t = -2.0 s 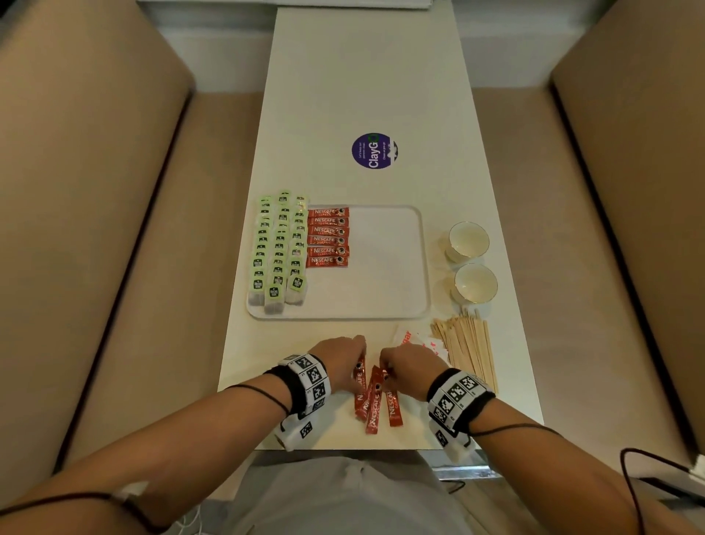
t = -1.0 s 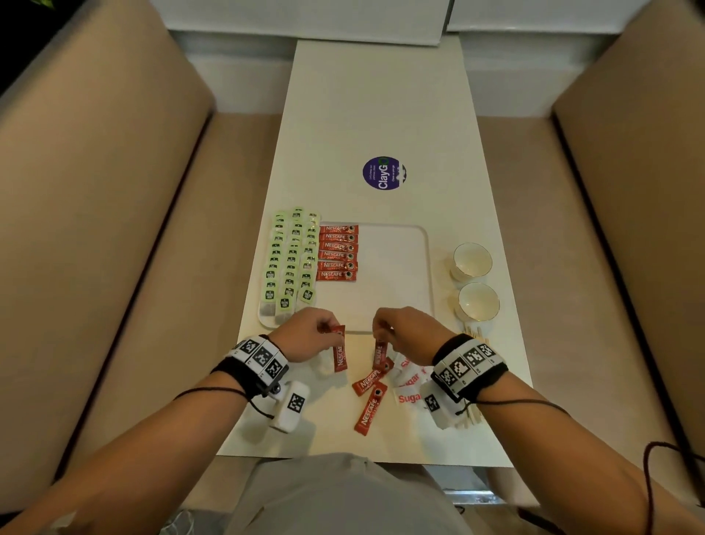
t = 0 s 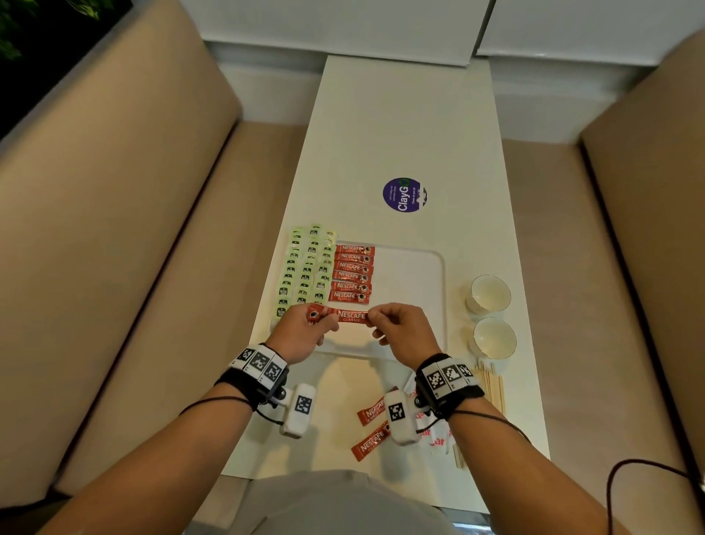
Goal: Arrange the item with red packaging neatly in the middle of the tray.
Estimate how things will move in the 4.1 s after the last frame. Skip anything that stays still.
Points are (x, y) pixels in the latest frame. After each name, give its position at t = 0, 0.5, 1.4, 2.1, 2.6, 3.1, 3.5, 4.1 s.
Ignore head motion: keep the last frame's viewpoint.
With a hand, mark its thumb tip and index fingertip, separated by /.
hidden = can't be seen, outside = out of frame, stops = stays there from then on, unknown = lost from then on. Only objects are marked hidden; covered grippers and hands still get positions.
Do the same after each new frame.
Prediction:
red Nescafe sachet: (317, 315) (315, 312) (304, 304) (314, 313) (338, 318) (343, 319) (353, 324) (350, 320)
left hand: (334, 315)/(335, 323) (332, 312)/(333, 321) (321, 318)/(319, 309) (329, 325)/(327, 316) (355, 337)/(357, 323) (338, 319)/(338, 325) (322, 336)/(317, 336) (351, 352)/(341, 305)
right hand: (374, 312)/(368, 317) (377, 310)/(371, 315) (366, 307)/(368, 321) (364, 302)/(371, 319) (345, 305)/(343, 311) (364, 315)/(363, 318) (373, 322)/(371, 328) (363, 319)/(366, 332)

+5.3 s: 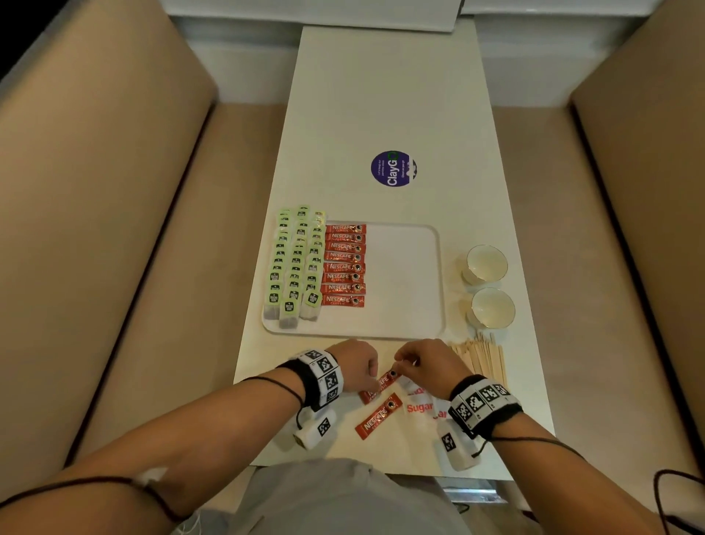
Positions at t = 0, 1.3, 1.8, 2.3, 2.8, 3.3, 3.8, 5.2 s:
red Nescafe sachet: (380, 385) (356, 366) (337, 329) (336, 319) (345, 317) (342, 312) stops
red Nescafe sachet: (379, 416) (320, 335) (304, 317) (297, 310) (294, 305) (295, 306) (305, 310) (340, 325)
left hand: (380, 387)/(372, 377) (325, 354)/(335, 348) (330, 331)/(330, 336) (320, 322)/(324, 326) (310, 317)/(314, 316) (309, 321)/(311, 313) (307, 321)/(314, 318) (325, 321)/(324, 324)
right hand: (396, 363)/(395, 360) (372, 363)/(372, 362) (352, 327)/(355, 335) (360, 316)/(362, 328) (364, 315)/(374, 334) (361, 311)/(369, 334) (359, 311)/(369, 332) (359, 322)/(364, 334)

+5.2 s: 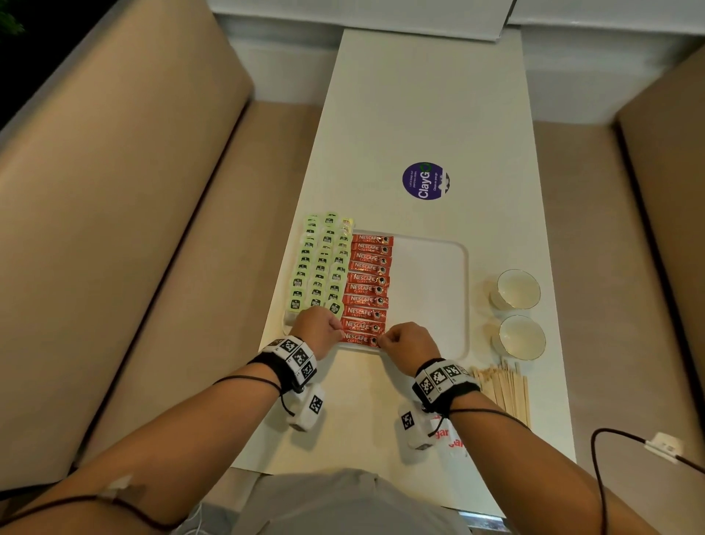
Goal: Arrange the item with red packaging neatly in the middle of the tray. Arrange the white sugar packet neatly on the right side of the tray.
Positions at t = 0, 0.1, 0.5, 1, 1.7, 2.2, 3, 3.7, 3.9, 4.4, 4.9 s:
white sugar packet: hidden hidden hidden hidden (451, 400) (451, 400) (443, 396) (408, 361) (408, 347) (404, 290) (408, 261)
white sugar packet: hidden hidden hidden hidden (437, 387) (435, 388) (412, 376) (390, 339) (390, 333) (381, 283) (377, 264)
white sugar packet: hidden hidden hidden hidden hidden hidden hidden hidden hidden (366, 284) (365, 268)
left hand: (345, 333)/(344, 336) (344, 334)/(341, 337) (342, 333)/(334, 333) (342, 332)/(332, 331) (407, 377)/(403, 365) (428, 396)/(444, 363) (409, 387)/(396, 384) (388, 352)/(409, 355) (401, 346)/(410, 339) (392, 291)/(396, 287) (385, 268)/(389, 272)
right hand: (380, 337)/(384, 350) (378, 337)/(385, 351) (376, 336)/(388, 352) (378, 338)/(393, 351) (446, 384)/(449, 371) (443, 415)/(453, 386) (440, 393)/(441, 396) (412, 355)/(409, 351) (410, 336)/(405, 328) (400, 302)/(402, 315) (412, 274)/(411, 288)

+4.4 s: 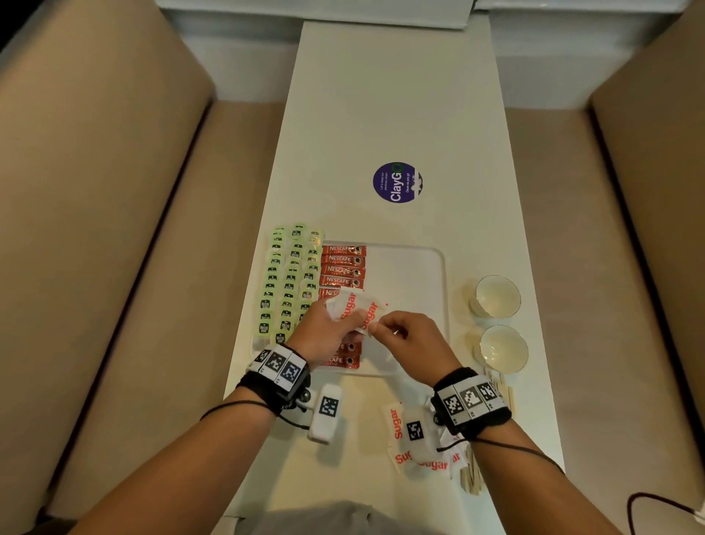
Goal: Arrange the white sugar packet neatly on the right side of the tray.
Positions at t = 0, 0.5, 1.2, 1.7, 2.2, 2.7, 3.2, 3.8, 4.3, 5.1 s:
white sugar packet: (373, 313) (378, 282) (379, 261) stops
white sugar packet: (350, 303) (346, 283) (344, 276) (340, 263) (355, 269) (394, 261) stops
white sugar packet: (335, 306) (334, 286) (326, 274) (323, 267) (333, 270) (359, 261) (371, 259) (372, 257) (368, 272) (367, 295)
left hand: (363, 312)/(367, 306) (356, 284)/(361, 288) (349, 273)/(349, 277) (336, 264)/(343, 265) (348, 268)/(350, 275) (370, 259)/(371, 274) (374, 262)/(376, 247) (386, 271)/(385, 240) (384, 294)/(388, 258) (362, 277)/(364, 277)
right hand: (371, 324)/(375, 337) (385, 288)/(385, 304) (384, 262)/(385, 285) (381, 261)/(384, 284) (380, 268)/(380, 284) (397, 262)/(397, 282) (398, 262)/(404, 283) (399, 258)/(403, 268) (381, 264)/(378, 265) (377, 287)/(374, 293)

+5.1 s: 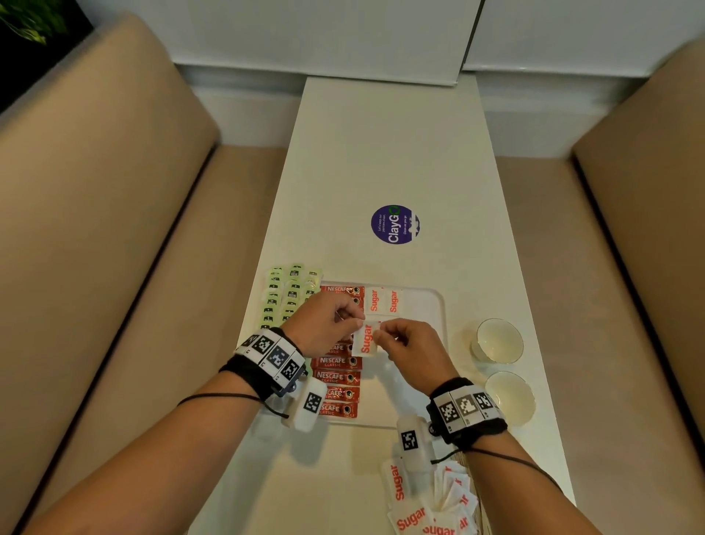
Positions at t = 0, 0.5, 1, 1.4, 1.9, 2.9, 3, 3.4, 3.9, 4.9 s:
white sugar packet: (367, 339) (370, 332) (379, 320) stops
white sugar packet: hidden hidden hidden hidden hidden (434, 474) (431, 475) (423, 475) (402, 458) (369, 427)
white sugar packet: (395, 482) (395, 482) (395, 482) (395, 482) (395, 482) (398, 479) (399, 479) (387, 477) (367, 438) (343, 403)
left hand: (362, 320)/(363, 320) (357, 316)/(355, 313) (337, 341)/(335, 345) (325, 368)/(324, 375) (344, 414)/(341, 420) (402, 502)/(410, 450) (401, 500)/(411, 456) (386, 488)/(384, 468) (368, 456)/(363, 451) (366, 432)/(372, 405)
right hand: (377, 331)/(374, 337) (379, 336)/(379, 348) (385, 322)/(395, 339) (383, 321)/(392, 338) (389, 355)/(397, 369) (440, 487)/(431, 453) (436, 487)/(426, 455) (424, 477)/(415, 460) (406, 449)/(400, 444) (373, 409)/(350, 394)

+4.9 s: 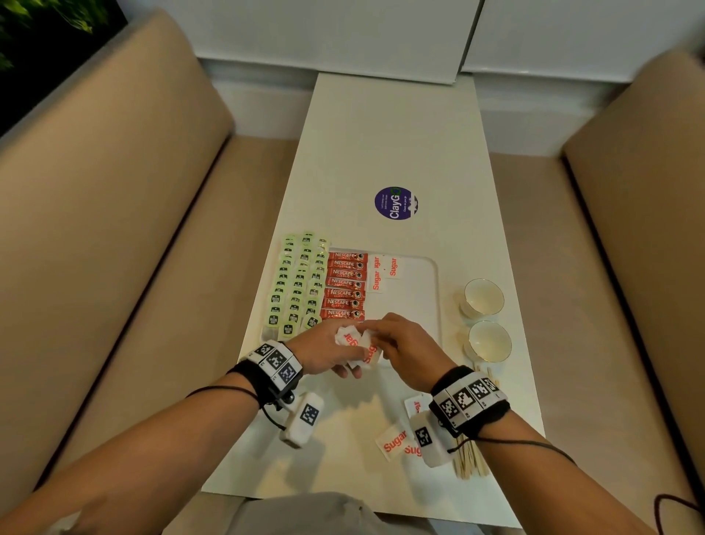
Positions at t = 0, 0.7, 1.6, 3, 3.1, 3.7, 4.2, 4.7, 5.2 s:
white sugar packet: (371, 351) (366, 322) (399, 284) (393, 279) (393, 278) (392, 279) (394, 281) (394, 281) (394, 273)
white sugar packet: (349, 338) (342, 318) (349, 287) (363, 290) (364, 291) (368, 294) (370, 294) (372, 295) (370, 304)
left hand: (368, 354)/(374, 336) (362, 330)/(365, 318) (355, 297)/(363, 291) (371, 301)/(373, 277) (372, 301)/(373, 276) (375, 304)/(371, 279) (379, 305)/(379, 274) (380, 306)/(376, 273) (376, 315)/(378, 307)
right hand: (375, 337)/(356, 325) (371, 319)/(373, 324) (406, 285)/(405, 294) (389, 285)/(386, 278) (386, 285)/(384, 278) (383, 286)/(384, 278) (394, 293)/(405, 281) (393, 292)/(403, 279) (385, 291)/(385, 299)

